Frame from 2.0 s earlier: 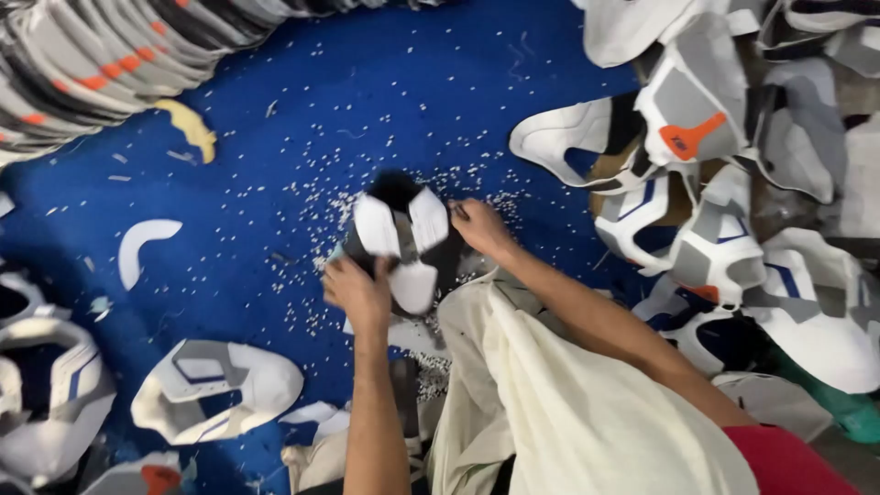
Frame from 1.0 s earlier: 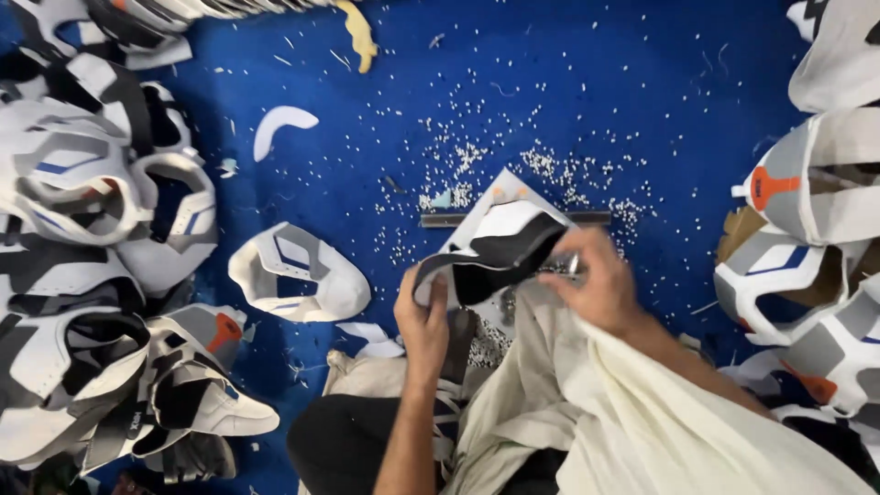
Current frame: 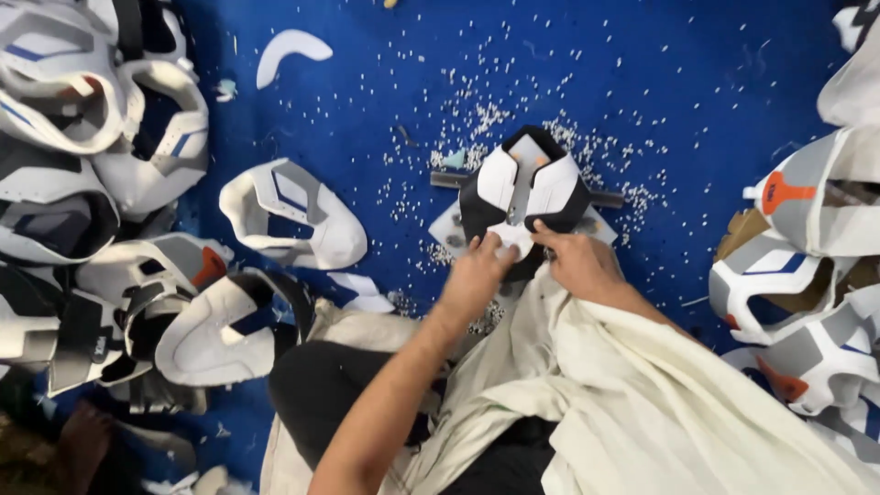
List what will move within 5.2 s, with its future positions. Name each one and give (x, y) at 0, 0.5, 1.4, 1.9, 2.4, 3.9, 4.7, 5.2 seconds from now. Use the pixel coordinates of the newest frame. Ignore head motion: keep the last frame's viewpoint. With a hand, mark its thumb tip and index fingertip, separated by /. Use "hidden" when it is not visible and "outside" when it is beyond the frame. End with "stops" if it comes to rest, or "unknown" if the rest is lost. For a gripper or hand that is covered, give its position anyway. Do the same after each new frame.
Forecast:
metal hole punch: (549, 252) (541, 190) (527, 225) (538, 193) (550, 197) (546, 180) (565, 168) (568, 173)
flat metal striking bar with wrapped handle: (450, 330) (454, 319) (423, 398) (434, 292) (493, 273) (462, 348) (480, 276) (457, 313)
black and white shoe upper: (524, 199) (548, 194) stops
left hand: (497, 274)/(519, 261) (465, 377)/(430, 327) (508, 353)/(479, 320) (481, 350)/(454, 323) (500, 318)/(478, 305) (509, 306)/(489, 298) (493, 326)/(470, 311) (465, 359)/(431, 337)
right hand: (561, 262)/(534, 242) (530, 199)/(528, 200) (521, 233)/(508, 218) (529, 200)/(524, 204) (539, 200)/(534, 206) (543, 185)/(537, 173) (560, 164)/(556, 167) (573, 159)/(559, 161)

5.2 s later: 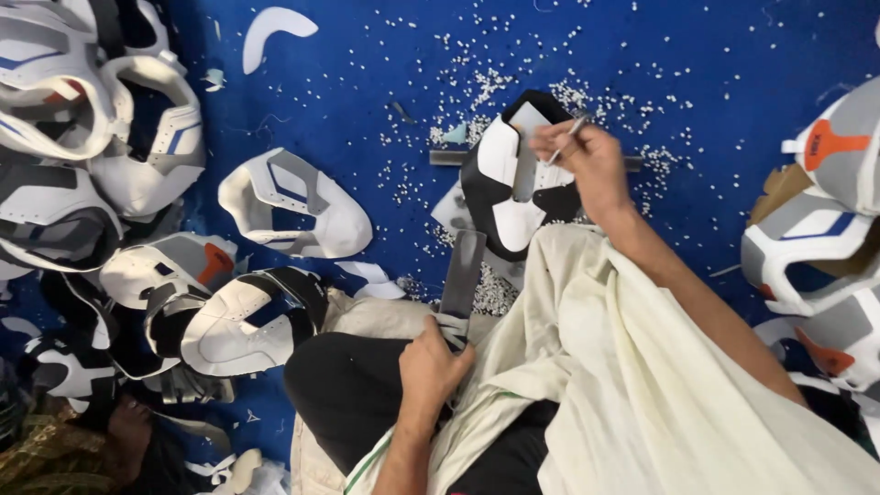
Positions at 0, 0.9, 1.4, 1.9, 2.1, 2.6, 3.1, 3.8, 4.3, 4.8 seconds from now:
metal hole punch: (565, 142) (504, 179) (512, 159) (516, 162) (512, 133) (518, 130) (521, 121) (505, 129) (602, 123) (608, 125)
flat metal striking bar with wrapped handle: (459, 296) (385, 386) (440, 285) (461, 251) (373, 366) (406, 315) (425, 294) (388, 422) (442, 342) (456, 325)
black and white shoe upper: (525, 175) (525, 175) (525, 175) (525, 175) (525, 175) (525, 175) (525, 175) (525, 175) (525, 175) (584, 143)
left hand: (469, 341)/(434, 321) (478, 388)/(433, 345) (480, 331)/(448, 309) (485, 304)/(461, 288) (463, 320)/(426, 302) (479, 308)/(443, 285) (478, 307)/(428, 268) (470, 326)/(422, 318) (449, 374)/(415, 359) (506, 135)/(476, 123)
right hand: (570, 126)/(555, 129) (496, 189)/(488, 175) (510, 149)/(503, 158) (507, 165)/(495, 159) (505, 135)/(499, 142) (514, 132)/(509, 137) (517, 119)/(511, 121) (500, 139)/(497, 136) (597, 112)/(587, 107) (602, 132)/(601, 133)

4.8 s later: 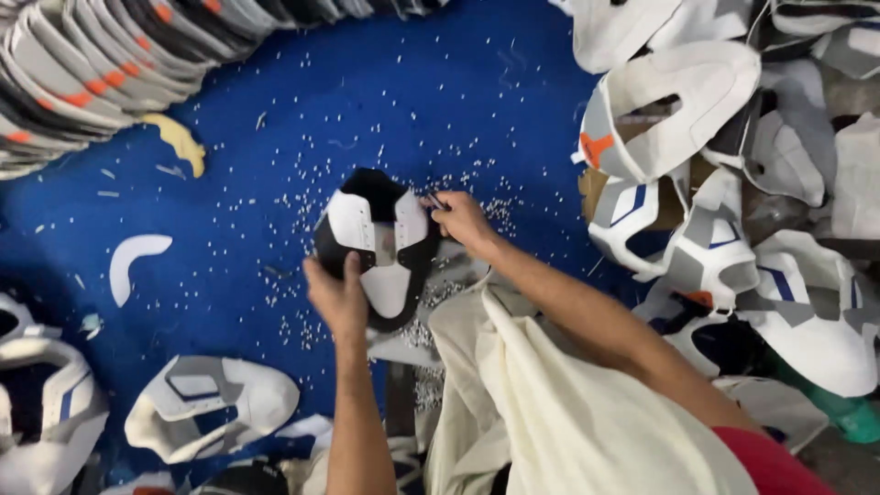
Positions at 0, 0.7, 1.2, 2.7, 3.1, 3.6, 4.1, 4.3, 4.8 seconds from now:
metal hole punch: (437, 203) (405, 194) (368, 184) (400, 268) (392, 276) (397, 237) (395, 235) stops
flat metal striking bar with wrapped handle: (400, 412) (400, 412) (400, 412) (399, 425) (302, 439) (362, 364) (401, 327) (368, 346) (375, 337)
white and grey shoe upper with blue stripes: (667, 110) (374, 270) (327, 224) (352, 281) stops
left hand: (353, 254)/(328, 255) (335, 347)/(307, 330) (315, 250)/(302, 220) (417, 463)/(372, 428) (374, 490)/(292, 449) (406, 399)/(377, 394) (427, 375)/(396, 372) (411, 385)/(379, 376) (411, 376)/(384, 375)
right hand: (437, 210)/(437, 211) (445, 311)/(427, 303) (355, 204)/(342, 182) (401, 275)/(398, 280) (391, 287)/(377, 282) (392, 244)/(390, 253) (403, 276)/(388, 273) (395, 247)/(390, 250) (389, 245)/(381, 248)

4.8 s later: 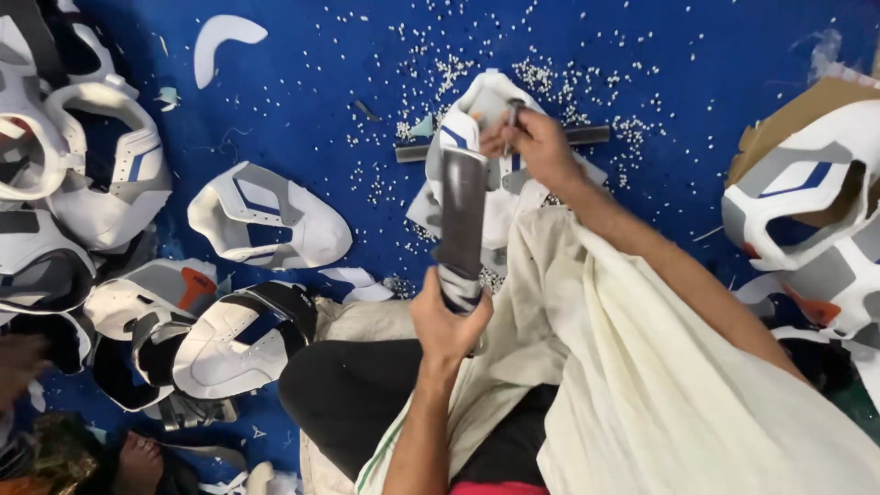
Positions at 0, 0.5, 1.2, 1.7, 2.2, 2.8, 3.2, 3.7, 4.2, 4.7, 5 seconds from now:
metal hole punch: (512, 121) (527, 121) (517, 99) (510, 128) (637, 113) (630, 148) (638, 104) (474, 151) (470, 168) (490, 167) (482, 141)
flat metal striking bar with wrapped handle: (462, 234) (462, 239) (442, 240) (456, 226) (433, 330) (445, 336) (445, 336) (457, 304) (401, 307) (457, 248) (387, 343)
white and grey shoe upper with blue stripes: (492, 155) (492, 155) (492, 155) (492, 155) (492, 155) (498, 165) (509, 162) stops
left hand: (486, 288)/(457, 276) (488, 290)/(460, 282) (476, 293)/(445, 276) (487, 275)/(455, 264) (449, 373)/(408, 355) (442, 183)/(428, 167) (455, 223)/(428, 188) (468, 345)/(430, 311) (440, 376)/(390, 325) (477, 296)/(452, 289) (459, 351)/(406, 324)
right hand: (501, 137)/(492, 137) (515, 130)/(507, 130) (510, 99)/(504, 105) (509, 134)/(499, 126) (615, 124)/(608, 112) (614, 158)/(609, 155) (627, 119)/(626, 108) (474, 165)/(473, 169) (475, 176)/(455, 170) (485, 183)/(474, 165) (476, 150)/(469, 151)

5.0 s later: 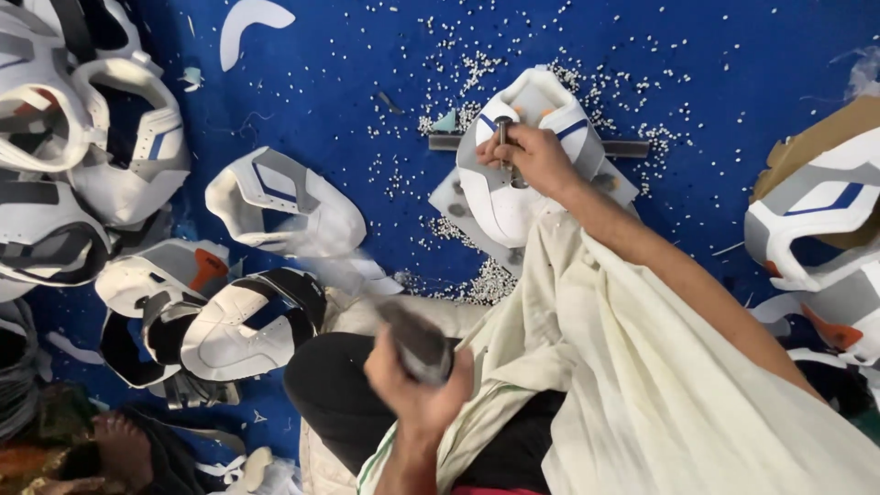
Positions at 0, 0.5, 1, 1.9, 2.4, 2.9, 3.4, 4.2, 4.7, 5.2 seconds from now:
metal hole punch: (503, 140) (515, 131) (521, 124) (507, 132) (497, 138) (665, 137) (869, 236) (609, 129) (563, 142) (530, 151)
flat metal striking bar with wrapped handle: (399, 330) (436, 248) (449, 231) (467, 230) (406, 355) (478, 302) (465, 333) (465, 333) (465, 333) (470, 289)
white and grey shoe upper with blue stripes: (527, 155) (527, 155) (527, 155) (527, 155) (527, 155) (527, 155) (424, 53) hidden hidden hidden
white and grey shoe upper with blue stripes: (814, 213) (814, 213) (814, 213) (814, 213) (814, 213) (814, 213) (854, 208) (538, 111) (527, 171) (523, 162)
left hand: (469, 344)/(418, 314) (480, 304)/(451, 292) (483, 293)/(456, 282) (491, 275)/(463, 271) (471, 281)/(448, 277) (474, 325)/(443, 313) (405, 135)/(389, 133) (491, 105)/(500, 72) (492, 247)/(520, 213) (483, 332)/(459, 278)
right hand: (497, 148)/(490, 149) (506, 134)/(503, 143) (507, 135)/(500, 137) (512, 146)/(493, 135) (492, 136)/(485, 126) (672, 129)/(656, 126) (857, 226)/(866, 225) (572, 124)/(567, 72) (585, 215)/(555, 191) (523, 169)/(522, 169)

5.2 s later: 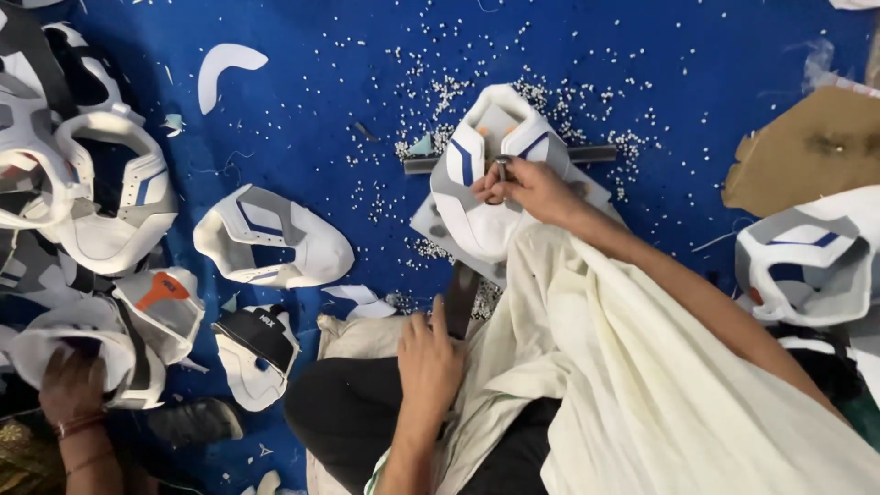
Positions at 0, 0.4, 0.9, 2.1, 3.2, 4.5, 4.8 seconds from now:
metal hole punch: (502, 172) (500, 185) (498, 224) (508, 170) (511, 142) (479, 163) (479, 177)
flat metal striking bar with wrapped handle: (457, 309) (439, 337) (461, 331) (418, 396) (419, 395) (419, 290) (352, 461)
left hand: (472, 351)/(444, 299) (452, 386)/(423, 342) (488, 326)/(455, 298) (484, 330)/(451, 324) (490, 316)/(446, 307) (456, 334)/(430, 328) (451, 404)/(397, 387)
right hand: (497, 190)/(495, 190) (500, 198)/(496, 200) (497, 226)/(476, 211) (501, 178)/(493, 174) (501, 153)/(497, 157) (477, 171)/(472, 174) (476, 188)/(470, 188)

